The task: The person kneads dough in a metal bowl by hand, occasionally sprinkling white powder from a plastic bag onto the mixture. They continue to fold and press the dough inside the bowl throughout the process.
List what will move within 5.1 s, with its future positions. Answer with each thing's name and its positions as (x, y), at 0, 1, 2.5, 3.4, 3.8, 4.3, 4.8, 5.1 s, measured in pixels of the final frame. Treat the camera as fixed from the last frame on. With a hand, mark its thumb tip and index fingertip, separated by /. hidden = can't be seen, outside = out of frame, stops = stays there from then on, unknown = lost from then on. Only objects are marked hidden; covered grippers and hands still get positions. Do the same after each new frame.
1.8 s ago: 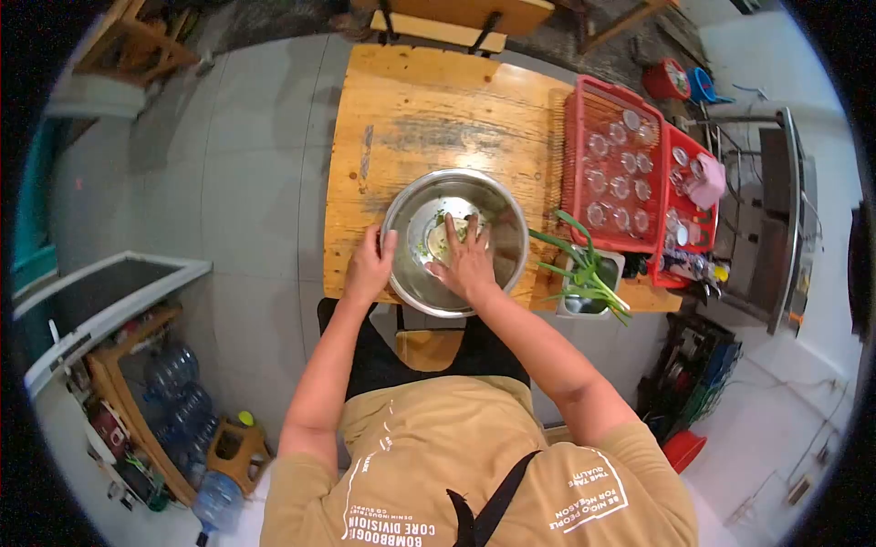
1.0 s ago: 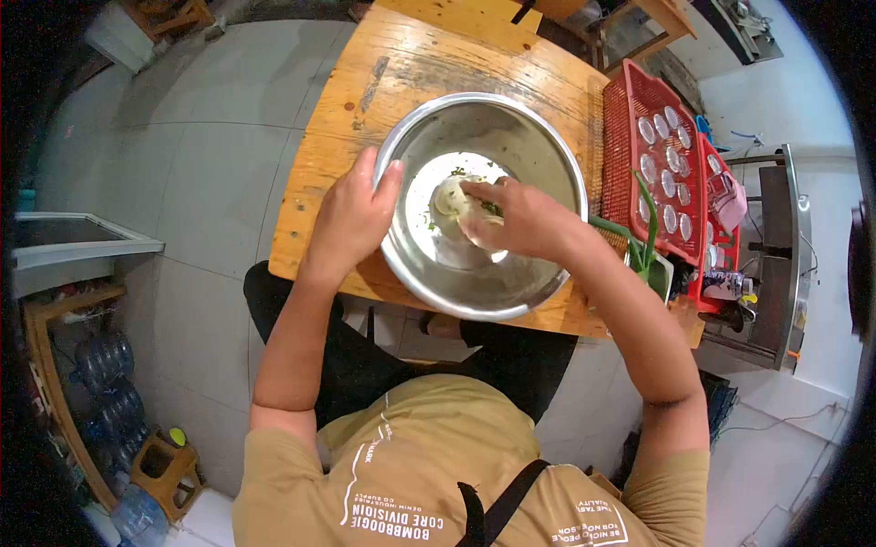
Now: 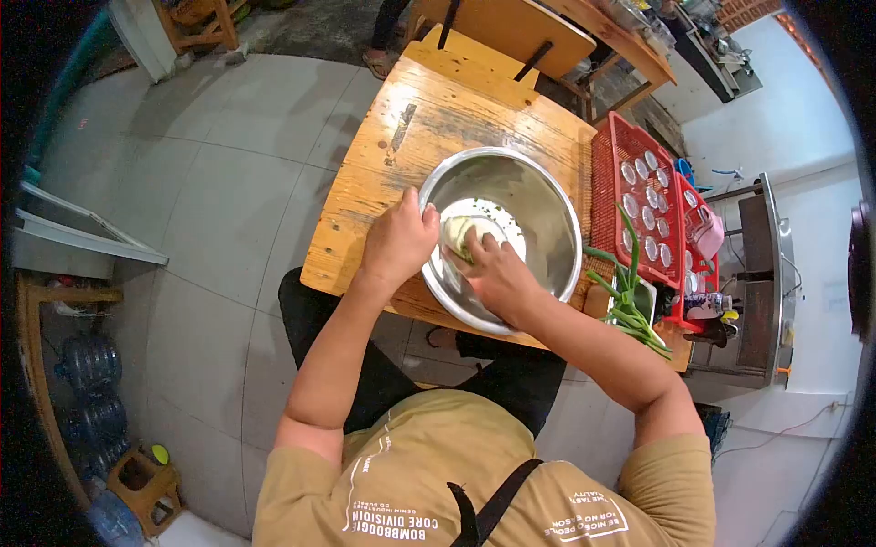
stainless steel mixing bowl: (500, 241) (500, 242) (507, 252) (507, 252) (498, 248) (524, 248) (514, 271) (514, 271)
pale dough with green flecks: (464, 239) (472, 235) (475, 242) (473, 241) (468, 244) (481, 250) (488, 281) (473, 268)
left hand: (431, 204)/(414, 202) (436, 206)/(423, 204) (443, 207)/(428, 205) (446, 208)/(430, 208) (440, 250)/(429, 246) (465, 208)/(441, 198) (449, 238)/(435, 222) (462, 212)/(453, 194)
right hand: (473, 270)/(447, 239) (466, 267)/(455, 214) (463, 223)/(478, 213) (463, 202)/(479, 209) (473, 228)/(489, 207) (475, 238)/(485, 219) (496, 262)/(506, 228) (455, 264)/(483, 230)

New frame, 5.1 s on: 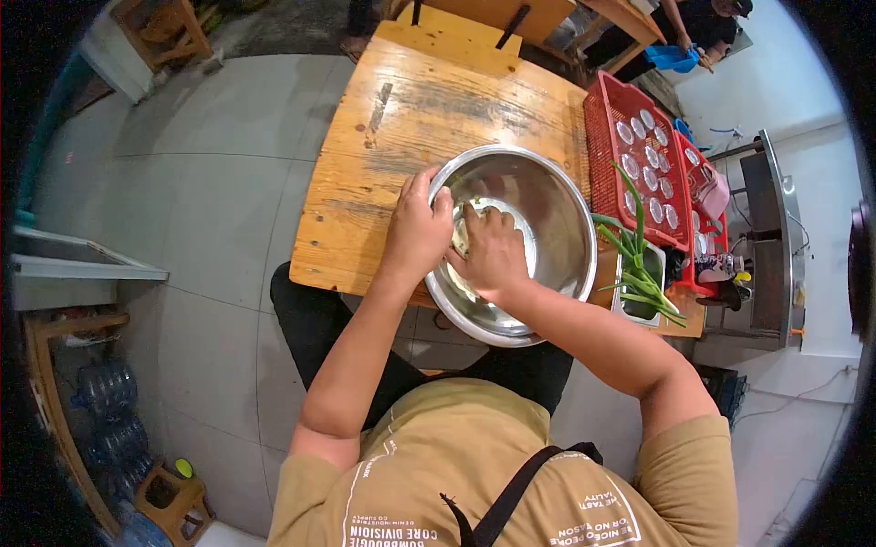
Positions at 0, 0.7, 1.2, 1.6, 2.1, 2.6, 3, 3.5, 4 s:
pale dough with green flecks: (467, 246) (485, 244) (476, 231) (477, 213) (473, 229) (479, 231) (490, 249) (482, 243) (494, 244)
left hand: (446, 187)/(435, 169) (441, 184)/(436, 168) (443, 188)/(436, 171) (440, 184)/(431, 169) (447, 183)/(433, 177) (446, 181)/(445, 182) (455, 187)/(452, 188) stops
right hand: (447, 244)/(474, 205) (481, 247)/(495, 200) (467, 248)/(460, 216) (466, 210)/(472, 182) (453, 232)/(489, 199) (465, 199)/(485, 197) (486, 224)/(506, 197) (466, 221)/(489, 215) (500, 252)/(507, 207)

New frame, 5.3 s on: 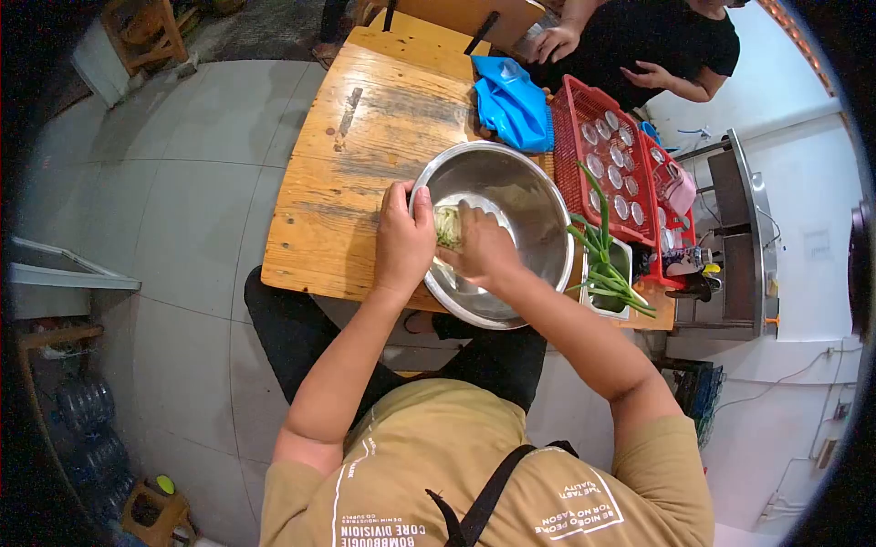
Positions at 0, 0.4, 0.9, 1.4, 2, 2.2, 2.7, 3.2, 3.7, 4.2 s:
stainless steel mixing bowl: (491, 234) (493, 233) (493, 241) (495, 244) (486, 237) (482, 240) (483, 239) (470, 236) stops
pale dough with green flecks: (450, 231) (452, 233) (449, 244) (460, 239) (476, 262) (478, 270) (454, 252) (496, 222) (474, 239) (468, 226)
left hand: (423, 185)/(416, 186) (422, 183)/(416, 185) (428, 191)/(423, 194) (428, 191)/(421, 194) (412, 220)/(407, 223) (408, 232)/(399, 233) (416, 203)/(412, 182) (404, 230)/(392, 203) (417, 185)/(401, 168) (407, 186)/(400, 169)
right hand: (442, 243)/(469, 211) (448, 234)/(460, 214) (434, 246)/(449, 201) (459, 207)/(468, 198) (505, 276)/(490, 243) (491, 253)/(504, 229) (462, 264)/(469, 231) (494, 236)/(498, 197) (445, 241)/(488, 193) (444, 184)/(467, 188)

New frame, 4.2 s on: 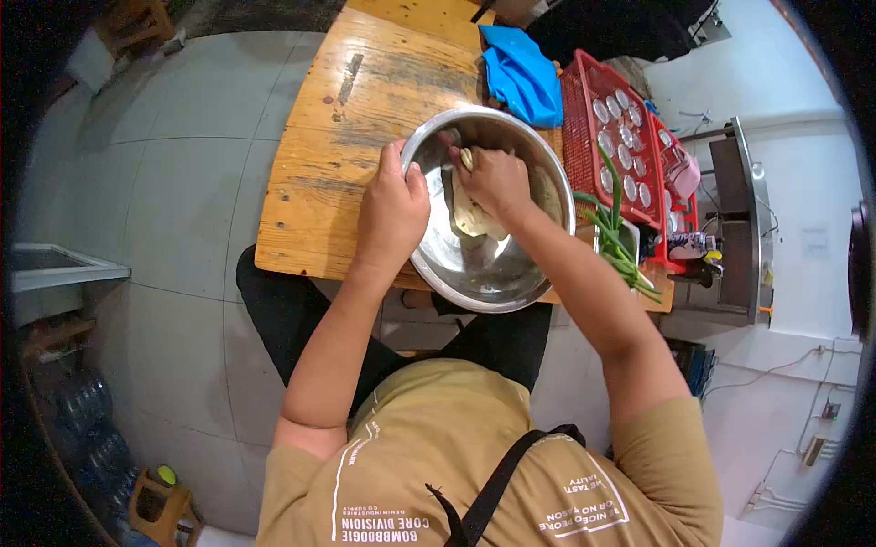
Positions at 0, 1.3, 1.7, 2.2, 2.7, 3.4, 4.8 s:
pale dough with green flecks: (475, 202) (472, 194) (473, 213) (461, 186) (466, 201) (462, 184) (448, 190)
right hand: (451, 157)/(475, 162) (453, 150)/(460, 149) (483, 237)/(488, 160) (461, 190)/(470, 162) (496, 242)/(474, 167) (485, 194)/(482, 164) (422, 164)/(438, 166)

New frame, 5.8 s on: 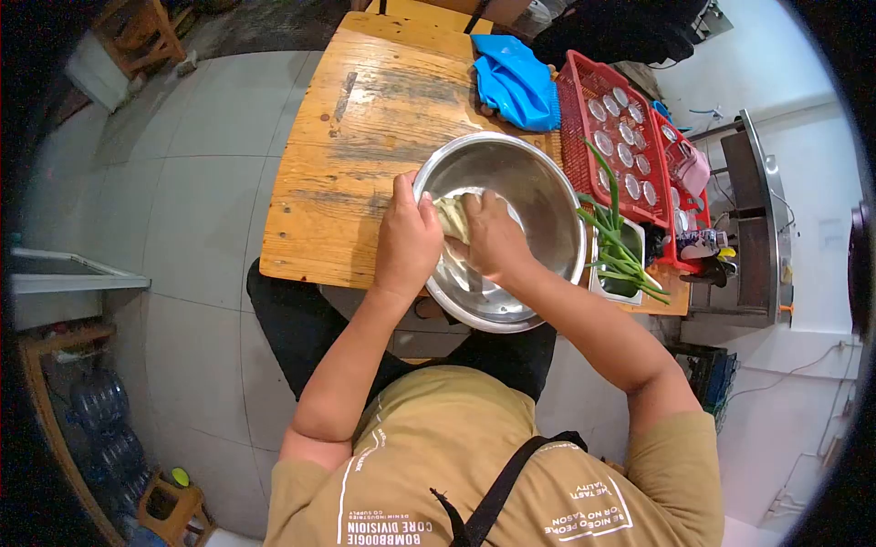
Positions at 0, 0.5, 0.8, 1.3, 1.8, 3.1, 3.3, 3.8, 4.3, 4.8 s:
stainless steel mixing bowl: (500, 231) (500, 234) (492, 234) (491, 231) (491, 233) (498, 227) (492, 222) (451, 215) (438, 206) (437, 205)
pale dough with green flecks: (456, 223) (471, 225) (464, 237) (448, 227) (459, 235) (489, 220) (492, 229) (468, 254) (452, 237) (462, 220)
left hand: (428, 191)/(419, 171) (424, 186)/(416, 170) (417, 185)/(410, 169) (419, 185)/(412, 169) (415, 183)/(408, 168) (415, 190)/(405, 170) (410, 188)/(402, 168) (369, 199)/(357, 180) stops
right hand: (448, 240)/(471, 195) (470, 231)/(480, 186) (493, 249)/(483, 212) (427, 236)/(439, 207) (458, 233)/(456, 212) (491, 215)/(493, 189) (499, 233)/(494, 197) (478, 267)/(468, 224) (431, 261)/(458, 194) (442, 186)/(470, 182)

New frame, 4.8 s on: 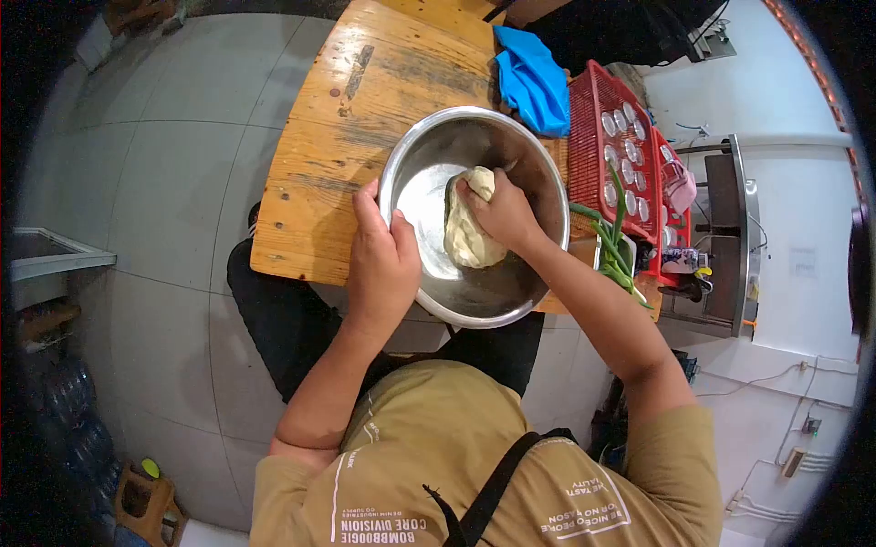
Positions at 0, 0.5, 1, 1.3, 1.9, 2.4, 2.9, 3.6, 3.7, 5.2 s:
stainless steel mixing bowl: (474, 216) (481, 222) (477, 213) (461, 190) (479, 210) (486, 219) (477, 204) (489, 213) (488, 213) (505, 252)
pale dough with green flecks: (474, 223) (478, 255) (460, 238) (451, 223) (444, 227) (452, 247) (453, 224) (447, 221) (444, 217) (464, 274)
left hand: (399, 207)/(382, 175) (397, 203)/(377, 174) (410, 141)/(384, 119) (405, 146)/(400, 119) (401, 149)/(395, 124) (408, 153)/(402, 129) (405, 155)/(398, 130) (404, 154)/(397, 127) (405, 153)/(398, 127) (439, 201)/(417, 160)
right hand: (460, 186)/(485, 183) (481, 267)/(467, 220) (440, 233)/(443, 179) (410, 233)/(422, 213) (407, 161)/(415, 171) (444, 219)/(457, 188) (413, 196)/(430, 190) (450, 243)/(475, 162) (435, 243)/(474, 166) (459, 226)/(477, 196)

